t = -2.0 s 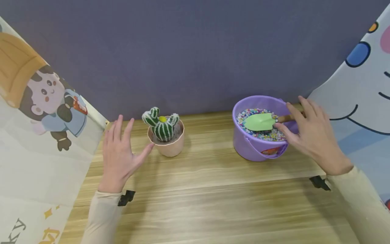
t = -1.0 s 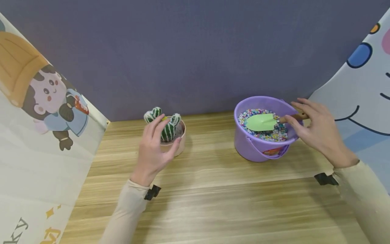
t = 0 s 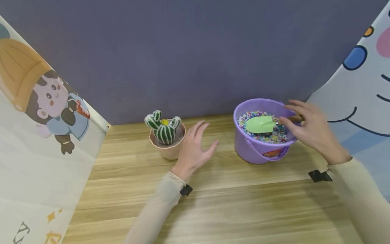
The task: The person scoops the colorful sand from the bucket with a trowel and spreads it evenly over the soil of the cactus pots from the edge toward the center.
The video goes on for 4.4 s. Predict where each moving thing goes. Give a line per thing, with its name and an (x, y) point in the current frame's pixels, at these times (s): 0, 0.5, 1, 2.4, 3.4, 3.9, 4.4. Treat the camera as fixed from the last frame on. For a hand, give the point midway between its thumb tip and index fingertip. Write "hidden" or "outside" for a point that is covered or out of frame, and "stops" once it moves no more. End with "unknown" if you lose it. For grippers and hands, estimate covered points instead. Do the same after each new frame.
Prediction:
green trowel with wooden handle: (269, 124) (269, 124) (269, 123) (272, 124) (278, 124) (279, 122) (276, 121)
left hand: (215, 133) (231, 134) (243, 132) stops
right hand: (286, 114) (281, 120) (281, 122) (284, 122) (293, 122) stops

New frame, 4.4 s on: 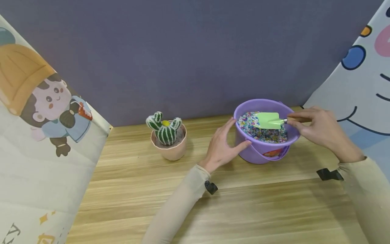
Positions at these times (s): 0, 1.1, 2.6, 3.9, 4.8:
green trowel with wooden handle: (276, 121) (262, 121) (241, 121) (230, 125) (219, 127)
left hand: (245, 130) (224, 133) (195, 141) (164, 140) (160, 141)
right hand: (292, 120) (277, 120) (256, 119) (243, 122) (230, 124)

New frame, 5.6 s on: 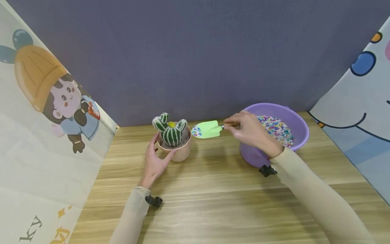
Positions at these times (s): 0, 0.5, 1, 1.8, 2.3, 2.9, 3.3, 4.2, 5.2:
green trowel with wooden handle: (216, 129) (210, 130) (206, 131) stops
right hand: (226, 125) (220, 126) (215, 129) (212, 125) stops

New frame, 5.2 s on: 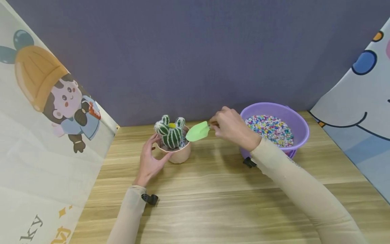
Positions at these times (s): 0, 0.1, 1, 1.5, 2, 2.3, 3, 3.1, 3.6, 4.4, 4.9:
green trowel with wooden handle: (204, 129) (205, 128) (207, 131) (211, 131) (218, 130) (223, 128) (236, 123) (238, 123) (244, 123) (261, 122) (265, 122)
left hand: (167, 146) (167, 146) (167, 146) (166, 144) (162, 143) (162, 142) (170, 143) (173, 143) (181, 143) (211, 148) (223, 142)
right hand: (213, 126) (214, 126) (216, 127) (221, 127) (228, 127) (235, 126) (249, 122) (251, 122) (257, 121) (276, 122) (280, 122)

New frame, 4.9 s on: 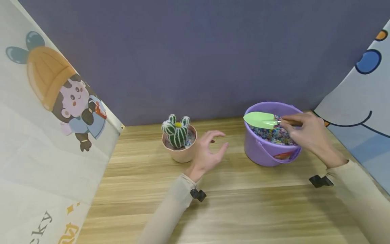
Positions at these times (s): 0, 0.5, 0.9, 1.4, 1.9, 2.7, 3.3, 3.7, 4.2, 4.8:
green trowel with wooden handle: (270, 121) (276, 123) (287, 126) (295, 127) (282, 130) (291, 125) (290, 125) (289, 125) (290, 124) (286, 123)
left hand: (229, 140) (242, 137) (257, 135) (257, 134) (257, 134) (257, 135) (258, 135) (258, 135) (257, 134) (245, 135)
right hand: (285, 121) (289, 122) (301, 125) (306, 125) (293, 128) (305, 125) (305, 126) (305, 126) (305, 125) (301, 124)

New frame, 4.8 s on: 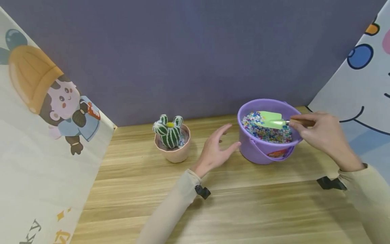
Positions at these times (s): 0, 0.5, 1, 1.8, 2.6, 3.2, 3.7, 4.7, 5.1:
green trowel with wooden handle: (278, 121) (271, 119) (262, 120) (246, 121) (236, 126) (229, 129) (221, 130) (208, 129) (205, 131)
left hand: (238, 133) (231, 135) (224, 136) (213, 140) (203, 149) (177, 156) (161, 148) (165, 141) (167, 142)
right hand: (294, 121) (286, 119) (277, 120) (261, 121) (249, 126) (242, 127) (232, 127) (218, 126) (215, 127)

